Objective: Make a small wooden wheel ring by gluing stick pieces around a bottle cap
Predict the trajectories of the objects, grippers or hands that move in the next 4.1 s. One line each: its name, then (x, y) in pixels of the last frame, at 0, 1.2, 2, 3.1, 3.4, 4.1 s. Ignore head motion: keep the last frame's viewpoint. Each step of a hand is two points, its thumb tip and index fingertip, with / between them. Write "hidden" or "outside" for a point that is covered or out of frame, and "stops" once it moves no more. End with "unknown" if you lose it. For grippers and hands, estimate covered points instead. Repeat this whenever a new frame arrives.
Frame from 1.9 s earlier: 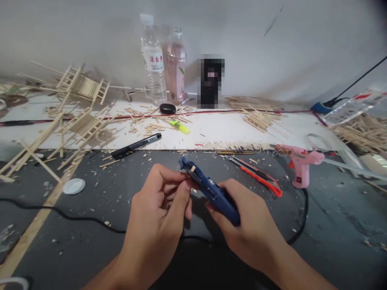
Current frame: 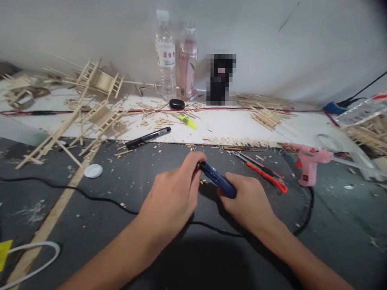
left hand: (197, 172)/(203, 164) (198, 163)/(189, 167) (192, 169)/(206, 156) (190, 171)/(200, 167) (190, 172)/(200, 168) (191, 170)/(202, 165)
right hand: (222, 188)/(230, 195) (221, 197)/(219, 187) (220, 194)/(233, 201) (222, 191)/(225, 195) (222, 191)/(219, 190) (222, 193)/(224, 196)

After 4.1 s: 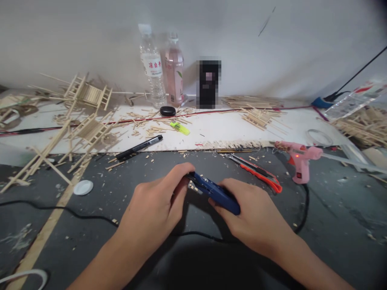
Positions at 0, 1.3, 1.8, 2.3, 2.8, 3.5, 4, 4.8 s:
blue cutting pliers: (213, 191) (216, 180) (218, 177) (209, 188) (209, 189) (210, 193) (211, 191) (217, 183)
left hand: (182, 181)/(193, 175) (187, 182)/(196, 174) (185, 171)/(181, 155) (186, 175)/(183, 158) (184, 177)/(184, 157) (184, 184)/(198, 171) (185, 185)/(197, 175) (187, 183)/(197, 176)
right hand: (217, 201)/(219, 203) (232, 190)/(230, 175) (218, 193)/(216, 181) (210, 204)/(214, 200) (212, 204)/(214, 202) (219, 207)/(225, 209) (223, 205)/(228, 206) (232, 193)/(228, 176)

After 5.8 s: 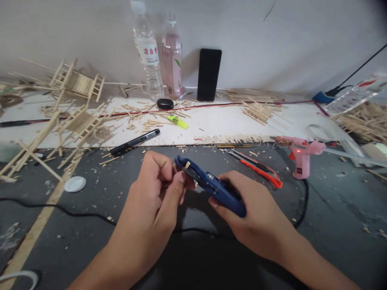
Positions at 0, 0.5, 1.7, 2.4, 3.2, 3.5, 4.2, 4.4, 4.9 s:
blue cutting pliers: (210, 184) (210, 185) (208, 180) (216, 173) (210, 183) (210, 186) stops
left hand: (180, 170)/(166, 184) (180, 173)/(168, 183) (184, 175)/(191, 170) (186, 173)/(192, 162) (185, 172)/(176, 172) (186, 171)/(178, 173) (178, 180)/(195, 166) (180, 180)/(195, 165) (183, 179)/(195, 168)
right hand: (215, 199)/(215, 194) (217, 198)/(222, 198) (220, 190)/(221, 194) (225, 184)/(230, 166) (211, 199)/(214, 199) (215, 200)/(218, 201) (211, 195)/(214, 192) (210, 195)/(212, 190) (210, 194)/(216, 196)

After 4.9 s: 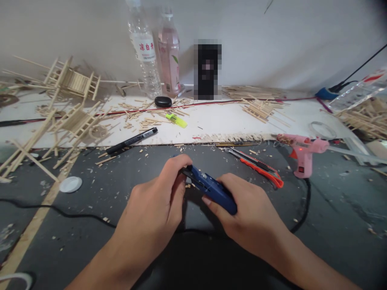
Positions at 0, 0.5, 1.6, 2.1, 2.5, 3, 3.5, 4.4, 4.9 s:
blue cutting pliers: (209, 188) (208, 187) (207, 187) (207, 186) (208, 183) (214, 176) (211, 178) (209, 189) (209, 189)
left hand: (179, 179)/(192, 168) (180, 179)/(190, 168) (180, 179)/(190, 167) (181, 178)/(190, 169) (182, 177)/(189, 168) (182, 179)/(189, 169) (180, 170)/(176, 160) (177, 178)/(191, 168) (176, 181)/(190, 170)
right hand: (208, 194)/(215, 197) (208, 194)/(211, 193) (214, 199)/(218, 199) (217, 198)/(218, 198) (218, 195)/(224, 199) (228, 186)/(226, 166) (213, 194)/(217, 193) (211, 199)/(217, 197) (210, 201)/(217, 199)

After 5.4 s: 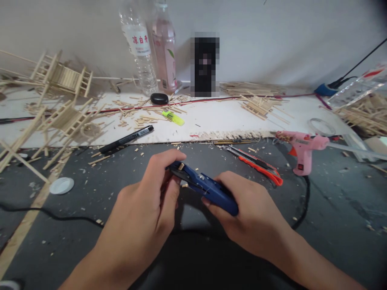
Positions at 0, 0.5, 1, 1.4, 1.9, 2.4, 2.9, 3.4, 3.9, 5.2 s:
blue cutting pliers: (205, 187) (208, 186) (206, 188) (205, 191) (205, 190) (204, 189) (204, 186) (202, 183) (211, 175) (209, 192)
left hand: (173, 178)/(184, 159) (172, 179)/(186, 160) (173, 178)/(184, 154) (174, 179)/(185, 154) (172, 185)/(186, 168) (172, 182)/(184, 167) (177, 179)/(185, 168) (179, 178)/(183, 168) (182, 181)/(188, 170) (169, 179)/(185, 169)
right hand: (208, 198)/(214, 197) (207, 197)/(214, 196) (208, 201)/(213, 199) (211, 204)/(217, 205) (211, 200)/(215, 201) (210, 200)/(213, 200) (217, 197)/(221, 199) (218, 194)/(218, 193) (223, 186)/(222, 167) (216, 202)/(224, 204)

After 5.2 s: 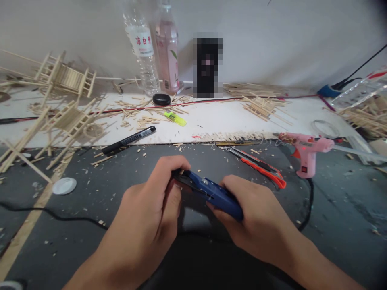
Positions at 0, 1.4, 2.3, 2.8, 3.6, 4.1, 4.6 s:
blue cutting pliers: (212, 193) (207, 187) (214, 181) (213, 180) (208, 191) stops
left hand: (172, 181)/(188, 171) (180, 177)/(187, 171) (184, 181)/(193, 168) (179, 172)/(175, 144) (174, 181)/(186, 171) (177, 179)/(187, 169) (181, 182)/(189, 172)
right hand: (219, 204)/(226, 206) (219, 197)/(222, 201) (225, 191)/(228, 181) (215, 195)/(214, 185) (213, 200)/(219, 201) (211, 203)/(217, 202) (219, 205)/(226, 205)

